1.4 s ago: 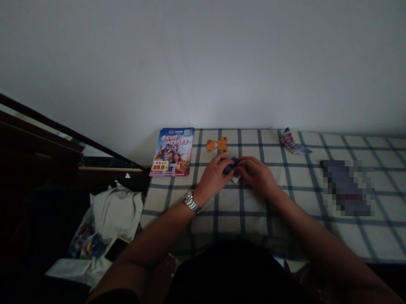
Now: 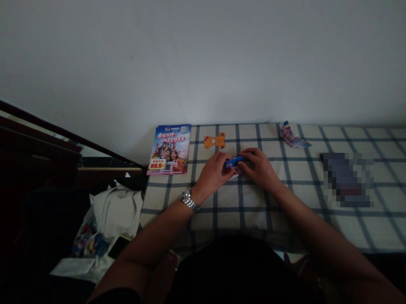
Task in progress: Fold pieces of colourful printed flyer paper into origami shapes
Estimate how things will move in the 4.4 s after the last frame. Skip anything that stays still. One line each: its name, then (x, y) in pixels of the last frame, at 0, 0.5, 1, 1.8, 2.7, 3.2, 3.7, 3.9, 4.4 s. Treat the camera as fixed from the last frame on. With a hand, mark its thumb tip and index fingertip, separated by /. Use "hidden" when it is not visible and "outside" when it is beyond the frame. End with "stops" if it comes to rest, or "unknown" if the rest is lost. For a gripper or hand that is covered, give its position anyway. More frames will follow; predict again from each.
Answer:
left hand: (234, 171)/(233, 162) (232, 164)/(233, 159) stops
right hand: (240, 163)/(238, 155) (240, 164)/(242, 157) (241, 163)/(241, 159) (239, 168)/(240, 161) (242, 166)/(243, 162) stops

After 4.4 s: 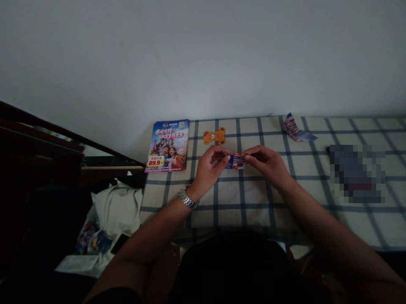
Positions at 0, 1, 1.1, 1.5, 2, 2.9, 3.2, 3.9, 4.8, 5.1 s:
small folded blue multicoloured flyer paper: (235, 161) (237, 160) (237, 159) (238, 157) (237, 164) (240, 164) (242, 164) (240, 171) stops
left hand: (231, 157)/(228, 155) (231, 158)/(228, 155) (231, 159)/(228, 155) (235, 163)/(233, 158) (231, 160)/(233, 156) (236, 165)/(238, 162) (237, 168)/(240, 163) (238, 164)/(237, 162) stops

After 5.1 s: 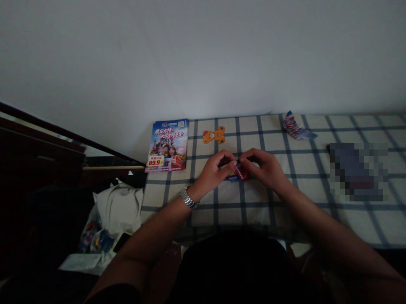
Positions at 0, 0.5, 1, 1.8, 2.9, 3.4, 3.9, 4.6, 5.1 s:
small folded blue multicoloured flyer paper: (238, 171) (236, 165) (237, 158) (236, 167) stops
left hand: (240, 163)/(234, 163) (233, 156)/(229, 158) (234, 160)/(229, 159) (234, 159)/(231, 158) (237, 161)/(235, 160) (239, 164)/(236, 162) (239, 166)/(236, 163) (236, 162)/(235, 157) (236, 162)/(235, 160)

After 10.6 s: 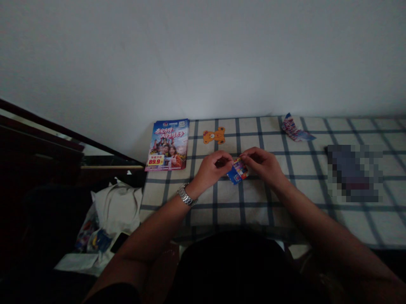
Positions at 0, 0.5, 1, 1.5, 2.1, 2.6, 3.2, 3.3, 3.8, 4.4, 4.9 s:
right hand: (241, 158)/(241, 158) (242, 156)/(241, 158) (241, 159)/(241, 161) (236, 164)/(236, 166) (237, 164)/(238, 166) (238, 161)/(239, 165) (238, 163)/(238, 167) (239, 162)/(238, 166) (242, 159)/(241, 164) (239, 161)/(238, 165) (238, 162)/(238, 167)

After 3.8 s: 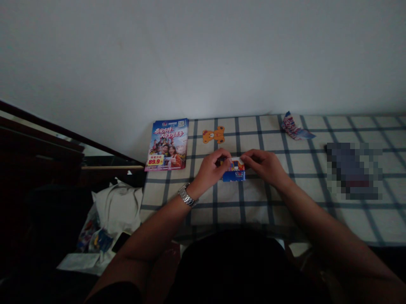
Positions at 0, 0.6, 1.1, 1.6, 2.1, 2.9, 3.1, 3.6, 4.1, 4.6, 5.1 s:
right hand: (241, 158)/(241, 163) (239, 160)/(238, 164) (238, 162)/(238, 167) (238, 162)/(238, 164) (237, 165)/(236, 168) (238, 164)/(237, 168) (239, 161)/(237, 165) (239, 164)/(238, 167) (238, 161)/(236, 166) (239, 161)/(239, 167) (235, 171)/(235, 161)

